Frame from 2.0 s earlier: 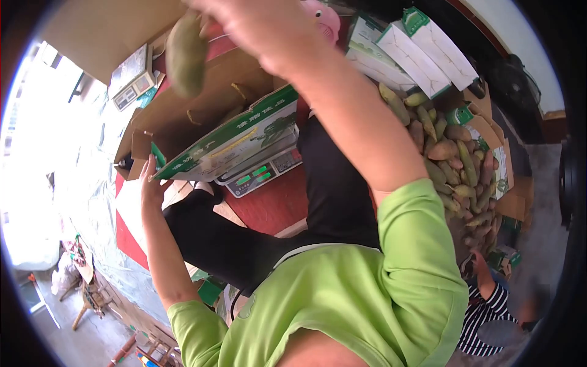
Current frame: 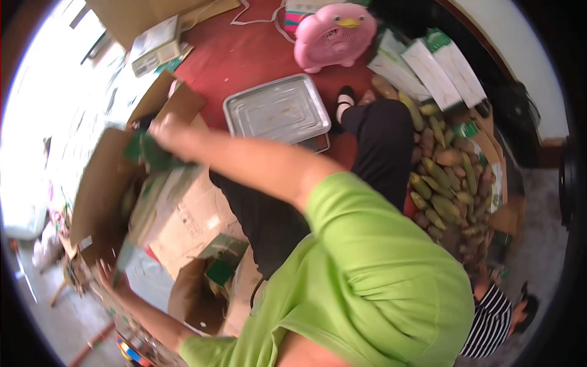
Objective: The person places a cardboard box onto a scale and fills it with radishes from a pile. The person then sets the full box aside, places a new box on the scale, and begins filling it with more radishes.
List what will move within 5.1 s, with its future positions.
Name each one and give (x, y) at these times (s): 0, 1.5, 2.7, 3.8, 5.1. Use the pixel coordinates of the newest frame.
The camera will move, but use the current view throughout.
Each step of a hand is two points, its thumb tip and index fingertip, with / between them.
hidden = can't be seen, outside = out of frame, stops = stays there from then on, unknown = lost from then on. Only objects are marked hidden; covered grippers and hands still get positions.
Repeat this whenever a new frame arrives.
green and white cardboard box: (456, 66) (456, 66) (459, 62) (463, 54) (452, 50)
left hand: (100, 267)/(98, 257) (198, 118)/(196, 108) (285, 97)/(286, 91) (283, 100)/(286, 94) (284, 104)/(288, 97)
right hand: (150, 129)/(160, 129) (402, 132)/(400, 132) (444, 42)/(449, 38) (454, 56)/(461, 49) (434, 65)/(439, 61)

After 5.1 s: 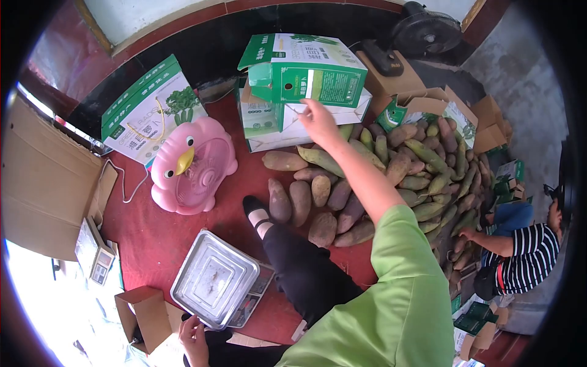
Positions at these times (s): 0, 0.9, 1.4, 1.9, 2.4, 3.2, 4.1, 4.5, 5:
green and white cardboard box: (307, 72) (307, 65) (361, 57) (423, 123) outside (177, 350) (222, 323) (227, 320) (218, 315)
green radish: hidden hidden hidden hidden hidden hidden (415, 279) (415, 279) (400, 281)
left hand: (199, 327)/(197, 318) (200, 323)/(195, 313) (199, 328)/(194, 319) (202, 340)/(197, 332) (198, 364)/(162, 364) outside (198, 359)/(189, 354) stops
right hand: (300, 117)/(303, 102) (267, 90)/(272, 83) (365, 49)/(360, 52) (508, 130)/(491, 120) outside (191, 266)/(192, 270) (363, 254)/(364, 252) (391, 283)/(389, 281) (416, 282)/(415, 273)

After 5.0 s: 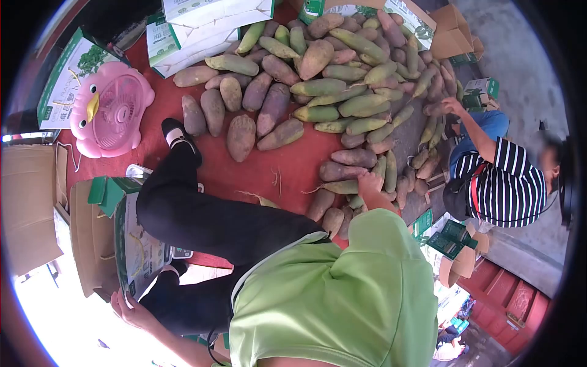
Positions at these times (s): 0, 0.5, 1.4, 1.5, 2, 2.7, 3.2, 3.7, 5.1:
green and white cardboard box: (119, 237) (119, 236) (116, 252) (116, 251) (113, 256) (118, 239) (119, 236) (118, 234) (109, 259)
green radish: (343, 186) (339, 179) (71, 246) (91, 271) hidden hidden hidden hidden hidden
green radish: (318, 87) (318, 87) (318, 87) (318, 87) (318, 87) (318, 87) (318, 87) (314, 94) (89, 225)
right hand: (364, 188)/(363, 177) (353, 193)/(357, 175) (92, 234)/(76, 215) (101, 253)/(88, 239) (115, 236)/(105, 226) (96, 177)/(93, 168) (331, 96)/(332, 79) (333, 99)/(331, 87) (93, 224)/(70, 213)

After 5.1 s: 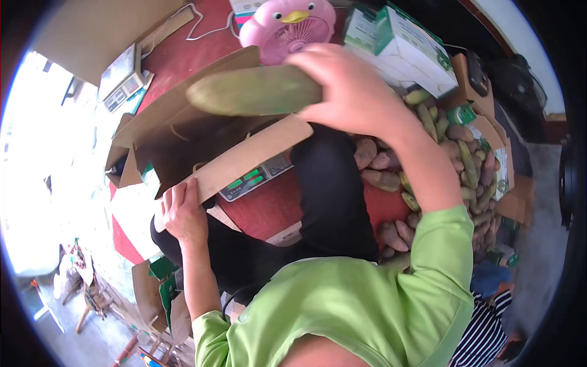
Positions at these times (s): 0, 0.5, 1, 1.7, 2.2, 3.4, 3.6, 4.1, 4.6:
green and white cardboard box: (206, 138) (204, 136) (223, 127) (225, 121) (225, 120) (213, 128) (204, 130) (191, 137) (211, 108)
green radish: (414, 185) (414, 185) (414, 185) (414, 185) (411, 183) (401, 193) (397, 159) (232, 111) hidden
right hand: (309, 105)/(296, 64) (218, 123)/(214, 113) (383, 128)/(384, 123) (417, 198)/(423, 195) (412, 196)/(425, 188) (402, 204)/(399, 205) (403, 178)/(402, 171) (246, 114)/(252, 87) (184, 156)/(183, 144)

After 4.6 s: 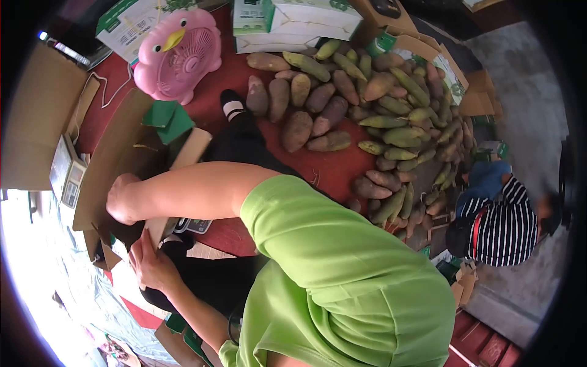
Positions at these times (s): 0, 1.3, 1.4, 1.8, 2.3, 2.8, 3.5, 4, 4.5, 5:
green and white cardboard box: (128, 165) (149, 171) (149, 169) (148, 167) (149, 170) (139, 182) (137, 197) (144, 181) (155, 175) (155, 176)
green radish: (382, 121) (382, 121) (382, 121) (383, 121) (365, 132) (337, 96) (121, 183) hidden hidden hidden
right hand: (131, 217)/(127, 207) (369, 123)/(367, 128) (371, 119)/(371, 125) (375, 113)/(374, 119) (357, 134)/(358, 137) (338, 128)/(339, 119) (156, 151)/(143, 144) (208, 122)/(201, 107) (377, 167)/(377, 164) (372, 176)/(376, 166)

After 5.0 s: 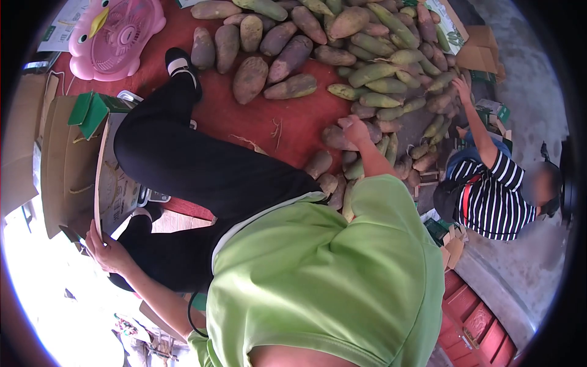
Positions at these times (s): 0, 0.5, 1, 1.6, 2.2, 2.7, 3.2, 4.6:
green and white cardboard box: (92, 170) (86, 167) (84, 174) (75, 186) (85, 188) (86, 168) (89, 165) (89, 159)
green radish: (381, 100) (381, 100) (375, 102) (338, 81) hidden hidden hidden hidden
green radish: (371, 73) (371, 73) (371, 73) (371, 73) (371, 73) (371, 73) (371, 73) (292, 71)
right hand: (343, 126)/(349, 114) (354, 104)/(367, 91) (356, 105)/(367, 95) (341, 86)/(343, 74) (27, 169)/(25, 157) (178, 44)/(183, 57) (342, 91)/(343, 90) (290, 83)/(287, 86)

